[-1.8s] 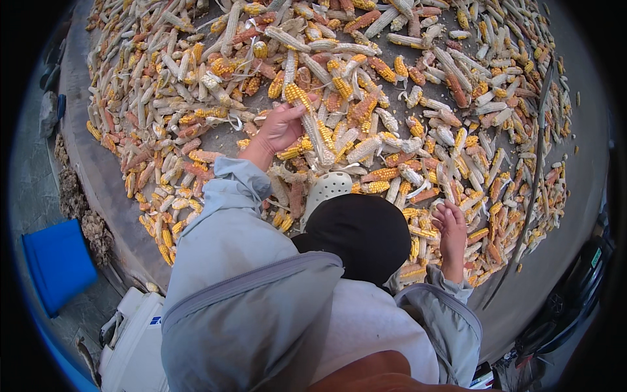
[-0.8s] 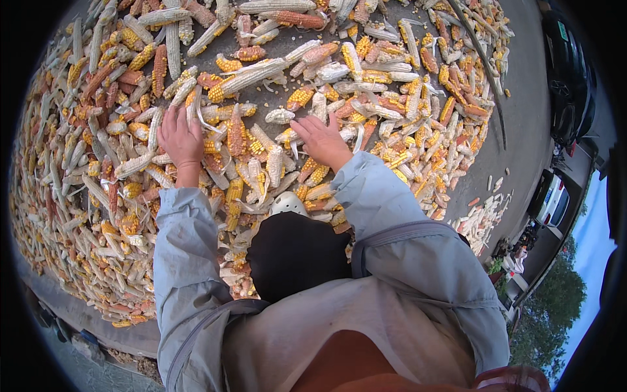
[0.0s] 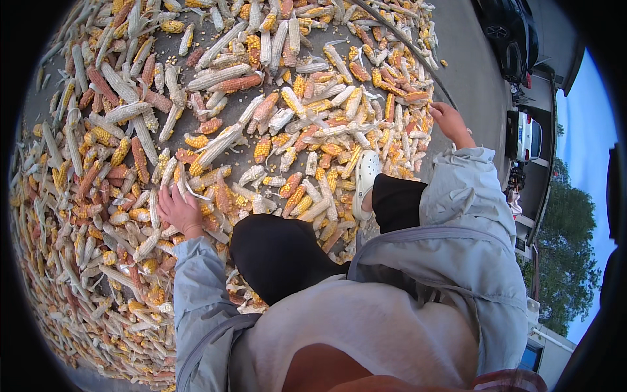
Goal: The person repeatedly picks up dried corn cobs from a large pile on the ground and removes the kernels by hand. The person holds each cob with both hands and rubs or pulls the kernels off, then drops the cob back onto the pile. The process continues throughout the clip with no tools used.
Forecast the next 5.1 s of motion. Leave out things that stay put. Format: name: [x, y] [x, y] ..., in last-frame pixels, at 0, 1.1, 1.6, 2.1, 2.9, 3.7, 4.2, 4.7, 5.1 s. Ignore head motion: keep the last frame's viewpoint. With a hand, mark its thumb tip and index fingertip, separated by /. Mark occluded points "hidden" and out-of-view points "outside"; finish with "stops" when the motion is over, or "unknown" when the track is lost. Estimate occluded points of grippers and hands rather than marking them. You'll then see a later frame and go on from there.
shovel with wooden handle: [394, 31] [394, 31] outside outside stops
rough white corn cob: hidden hidden hidden hidden hidden [339, 55] [347, 30] [390, 17] [387, 23]
pale corn cob with loose husk: hidden hidden hidden hidden [326, 0] outside [344, 33] [380, 21] [373, 35]
left hand: [186, 193]/[175, 184] [203, 199]/[190, 199] [237, 182]/[226, 185] [242, 156]/[230, 156] [327, 80]/[317, 71] [342, 51]/[339, 50] [348, 25]/[346, 21] [395, 16]/[394, 19] [390, 26]/[393, 24]
right hand: [430, 110]/[432, 107] [380, 28]/[387, 13] [383, 27]/[382, 23] [421, 37]/[422, 35] [358, 8]/[355, 5] [344, 11]/[343, 1] [370, 37]/[354, 28] outside outside

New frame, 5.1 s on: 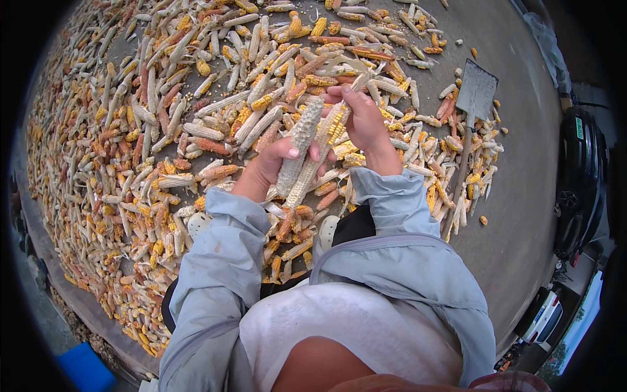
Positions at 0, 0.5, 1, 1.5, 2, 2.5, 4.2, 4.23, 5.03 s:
rough white corn cob: [299, 147] [305, 142] [297, 140] [304, 135] [304, 133] [298, 132] [290, 94] [287, 89] hidden
pale corn cob with loose husk: [315, 157] [326, 138] [318, 138] [321, 122] [323, 121] [322, 119] [306, 121] [302, 122] hidden
left hand: [295, 152]/[320, 151] [303, 137]/[319, 138] [291, 131]/[305, 133] [304, 125]/[314, 129] [307, 120]/[317, 122] [295, 121]/[312, 125] [296, 93]/[302, 94] [292, 93]/[301, 94] [193, 109]/[190, 98]
right hand: [350, 85]/[330, 90] [351, 77]/[325, 90] [331, 79]/[320, 88] [334, 78]/[321, 88] [336, 77]/[325, 84] [340, 71]/[326, 79] [330, 80]/[309, 74] [315, 90]/[300, 78] [477, 331]/[468, 325]

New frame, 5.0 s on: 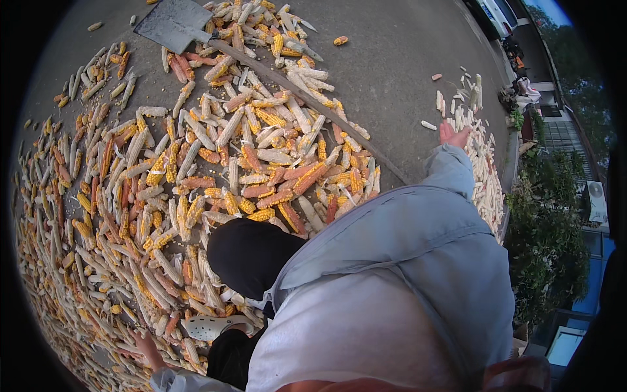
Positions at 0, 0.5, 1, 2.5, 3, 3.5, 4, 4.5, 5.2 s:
pair of bare white cobs: hidden hidden hidden [155, 280] [155, 296] [157, 310] [156, 315] [154, 277] [149, 284]
left hand: [145, 326]/[138, 323] [156, 288]/[145, 282] [165, 288]/[153, 285] [166, 298]/[160, 286] [127, 296]/[130, 286] [124, 301]/[135, 309] [127, 308]/[133, 310] [140, 298]/[139, 295] [144, 314]/[148, 307]
right hand: [469, 127]/[456, 128] [189, 122]/[186, 120] [159, 251]/[159, 243] [163, 288]/[163, 286] [173, 307]/[169, 296] [178, 319]/[171, 308] [171, 324]/[170, 321] [163, 290]/[163, 284] [160, 298]/[160, 293]

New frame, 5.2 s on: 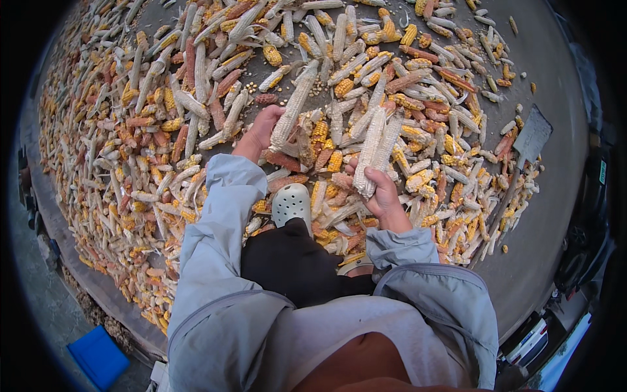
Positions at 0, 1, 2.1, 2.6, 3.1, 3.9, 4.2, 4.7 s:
long bare white cob: [295, 103] [346, 127] hidden hidden hidden hidden hidden hidden
pale corn cob with husk remnants: hidden [239, 104] [329, 126] [331, 142] [356, 127] [330, 150] [360, 135] [362, 140]
bare whitish corn cob: hidden hidden hidden hidden hidden [308, 158] [344, 139] [347, 142]
half-shelled yellow corn cob: hidden hidden [232, 183] [232, 183] [232, 183] [232, 183] [235, 181] [253, 167]
left hand: [285, 111]/[298, 118] [246, 118]/[250, 110] [322, 112]/[356, 115] [306, 144]/[314, 130] [280, 128]/[284, 115] [285, 113]/[305, 120] [234, 174]/[228, 163] [244, 163]/[256, 155]
right hand: [367, 169]/[356, 159] [371, 159]/[358, 146] [495, 230]/[485, 216] [353, 144]/[339, 150] [353, 152]/[349, 145] [327, 181]/[324, 163] [351, 163]/[347, 153] [352, 165]/[349, 155]

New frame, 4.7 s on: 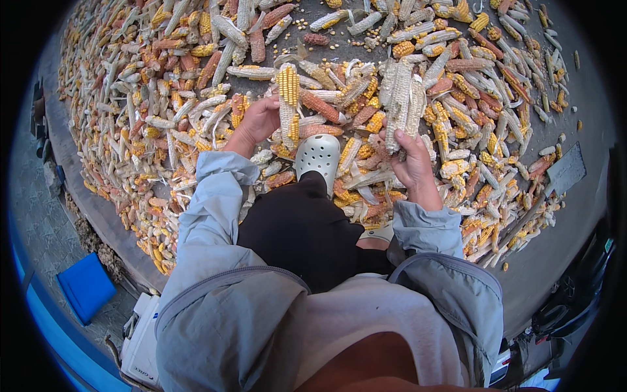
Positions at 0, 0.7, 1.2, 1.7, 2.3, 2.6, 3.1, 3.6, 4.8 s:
pale corn cob with husk remnants: [414, 108] [413, 115] [414, 111] [406, 62] [473, 104] [498, 125] [552, 175] [488, 342] hidden
bare whitish corn cob: [398, 106] [398, 112] [399, 106] [389, 58] [455, 95] [479, 115] [559, 169] [493, 343] hidden
half-shelled yellow corn cob: [288, 106] [328, 55] [328, 55] [328, 55] [328, 55] [328, 55] hidden hidden hidden
long grayish-white corn cob: hidden [245, 7] [266, 4] [366, 30] [463, 106] [487, 126] [546, 181] [485, 342] hidden
thick white cob with husk strip: hidden hidden hidden [295, 57] [355, 98] [371, 71] [566, 158] [499, 348] hidden
left hand: [277, 101]/[292, 95] [241, 28]/[219, 30] [261, 18]/[264, 13] [350, 64]/[360, 49] [340, 96]/[352, 78] [373, 58]/[393, 71] [548, 174]/[554, 142] [523, 293]/[533, 281] [419, 118]/[413, 110]
right hand: [397, 131]/[396, 119] [399, 136]/[396, 124] [400, 129]/[396, 119] [391, 90]/[382, 74] [472, 122]/[448, 95] [486, 144]/[469, 111] [536, 189]/[538, 151] [488, 348]/[494, 340] [487, 209]/[490, 205]

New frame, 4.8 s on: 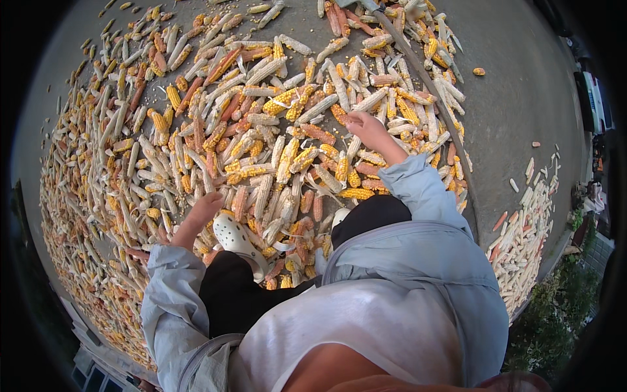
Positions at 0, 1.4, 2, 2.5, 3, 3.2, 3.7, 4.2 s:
gray bare corn cob: hidden [279, 153] [275, 170] [266, 136] [267, 139] [269, 145] [279, 144] [270, 145]
long cob with sparse yellow kernels: hidden hidden [342, 101] [302, 139] [301, 149] [304, 154] [312, 157] [300, 150]
left hand: [221, 202]/[222, 198] [282, 144]/[284, 144] [274, 154]/[278, 155] [268, 123]/[269, 111] [278, 125]/[274, 117] [279, 129]/[276, 120] [294, 131]/[286, 125] [280, 128]/[273, 124]
right hand: [348, 123]/[351, 112] [318, 138]/[313, 130] [347, 88]/[334, 95] [302, 122]/[287, 136] [296, 140]/[287, 147] [303, 142]/[289, 145] [305, 137]/[297, 149] [305, 152]/[300, 148]

